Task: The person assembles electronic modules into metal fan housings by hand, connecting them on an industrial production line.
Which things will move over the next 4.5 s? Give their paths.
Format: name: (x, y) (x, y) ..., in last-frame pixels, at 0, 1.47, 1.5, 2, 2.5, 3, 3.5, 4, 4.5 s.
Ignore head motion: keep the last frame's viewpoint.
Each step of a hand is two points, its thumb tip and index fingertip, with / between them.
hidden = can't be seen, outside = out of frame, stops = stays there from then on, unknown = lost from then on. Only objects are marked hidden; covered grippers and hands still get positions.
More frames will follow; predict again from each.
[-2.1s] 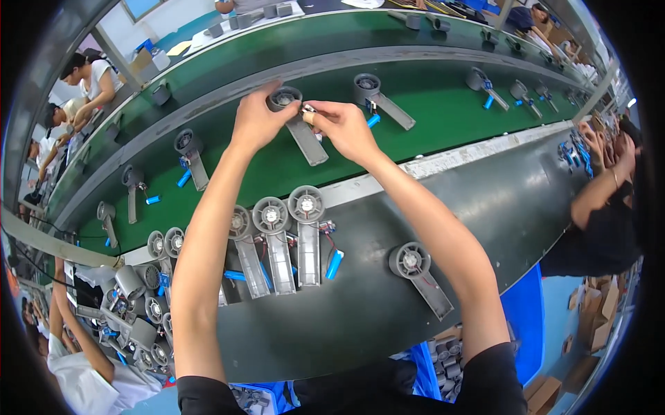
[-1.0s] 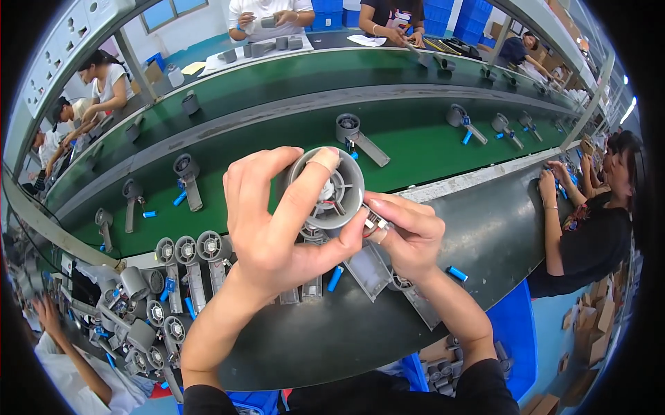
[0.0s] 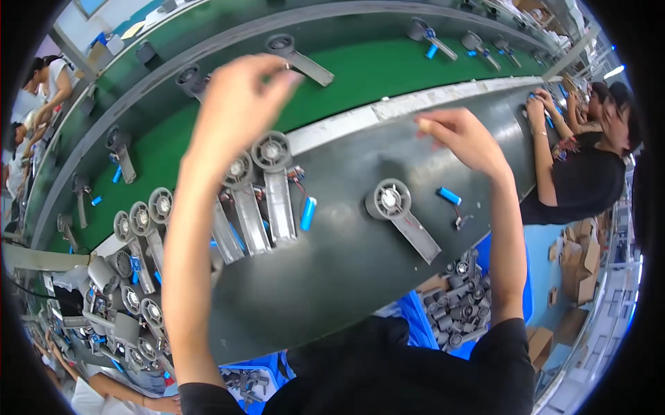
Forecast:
circuit board with blue battery: (454, 204) (453, 235) (449, 234) (416, 228) (416, 228) (416, 226) (407, 228) (396, 216) (391, 222)
left hand: (296, 87)/(284, 73) (390, 237)/(402, 219) (389, 239)/(401, 223) (391, 223)/(395, 216) (389, 217)/(391, 194) (384, 219)/(395, 206) (380, 214)/(386, 206) (377, 214)/(381, 208) (379, 219)/(383, 213)
right hand: (420, 125)/(415, 123) (457, 226)/(442, 221) (455, 223)/(439, 220) (415, 218)/(406, 210) (401, 211)/(400, 210) (399, 201)/(394, 212) (401, 224)/(396, 213) (396, 211)/(386, 202) (389, 219)/(383, 200)

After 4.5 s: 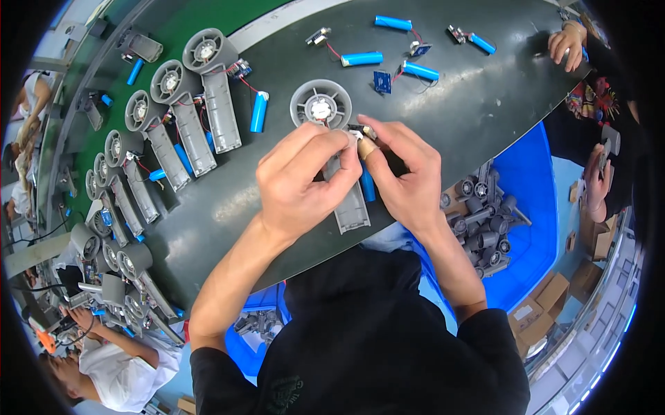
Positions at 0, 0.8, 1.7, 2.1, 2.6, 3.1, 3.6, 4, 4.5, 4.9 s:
gray fan housing: (334, 151) (334, 151) (334, 151) (334, 151) (323, 173) (205, 240) (261, 234) (300, 220) (322, 200) (324, 203)
circuit board with blue battery: (364, 154) (366, 142) (359, 152) (359, 152) (349, 189) (228, 247) (280, 241) (325, 226) (355, 207) (355, 218)
left hand: (346, 147)/(347, 141) (353, 152)/(358, 145) (347, 161)/(352, 149) (347, 161)/(350, 148) (334, 159)/(307, 99) (190, 229)/(129, 182) (254, 221)/(202, 162) (305, 206)/(264, 144) (319, 195)/(307, 158) (339, 232)/(341, 227)
right hand: (368, 146)/(360, 119) (370, 156)/(367, 124) (362, 162)/(361, 138) (361, 165)/(357, 139) (357, 186)/(352, 160) (325, 189)/(317, 169) (529, 95)/(530, 90) (473, 167)/(468, 136) (359, 208)/(355, 186) (359, 225)/(357, 200)

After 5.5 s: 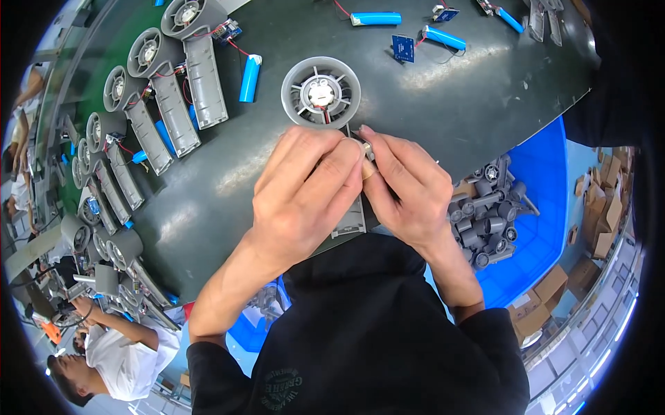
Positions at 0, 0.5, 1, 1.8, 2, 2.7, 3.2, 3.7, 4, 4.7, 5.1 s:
gray fan housing: (331, 140) (331, 140) (347, 198) outside outside outside outside stops
circuit board with blue battery: (366, 149) (364, 143) (402, 194) (451, 32) outside outside stops
gray fan housing: (537, 18) (537, 18) (537, 18) (537, 18) (537, 18) (537, 18) (530, 6) (440, 57) (351, 79) (328, 103) (328, 103)
circuit board with blue battery: (356, 16) (356, 16) (356, 16) (356, 16) (356, 16) (356, 16) (375, 13) outside (272, 25) (416, 143) (393, 127)
left hand: (350, 165)/(353, 148) (328, 132)/(302, 62) (344, 198)/(218, 67) unknown
right hand: (368, 159)/(366, 133) (368, 154)/(368, 123) (399, 210)/(419, 173) (458, 51)/outside outside outside (516, 10)/(536, 17) (423, 101)/(450, 51) (335, 135)/(367, 85) (403, 136)/(379, 111) (389, 116)/(369, 98)

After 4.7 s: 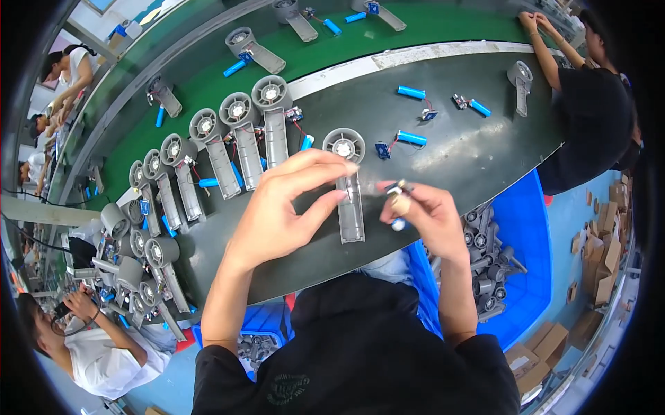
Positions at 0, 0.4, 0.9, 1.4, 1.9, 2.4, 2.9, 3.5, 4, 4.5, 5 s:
gray fan housing: (347, 181) (347, 181) (347, 181) (347, 181) (347, 181) (347, 181) (347, 181) (347, 181) (347, 181) (347, 181) (382, 181)
circuit board with blue battery: (397, 204) (387, 198) (375, 189) (375, 188) (377, 187) (379, 185) (377, 185) (374, 188) (375, 190) (374, 202) (409, 190)
left hand: (338, 203)/(355, 175) (351, 198)/(356, 187) (352, 184)/(354, 174) (360, 185)/(363, 176) (363, 185)/(366, 176) (364, 183)/(366, 177) (362, 187)/(366, 176) (358, 190)/(362, 176) (360, 190)/(364, 179) (348, 179)/(339, 133) (375, 181)/(351, 96)
right hand: (392, 203)/(378, 187) (386, 192)/(374, 180) (374, 186)/(368, 167) (372, 191)/(372, 164) (373, 192)/(375, 170) (376, 192)/(377, 168) (373, 191)/(376, 171) (370, 194)/(372, 175) (371, 196)/(373, 177) (373, 199)/(372, 178) (396, 205)/(407, 169)

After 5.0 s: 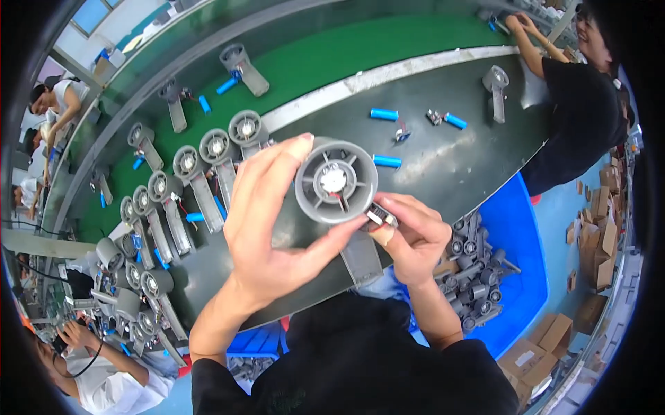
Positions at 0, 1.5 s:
gray fan housing: (347, 216) (285, 45)
circuit board with blue battery: (380, 217) (310, 50)
left hand: (344, 213)/(309, 139) (280, 40)/(269, 29)
right hand: (368, 232)/(376, 198) (445, 65)/(469, 56)

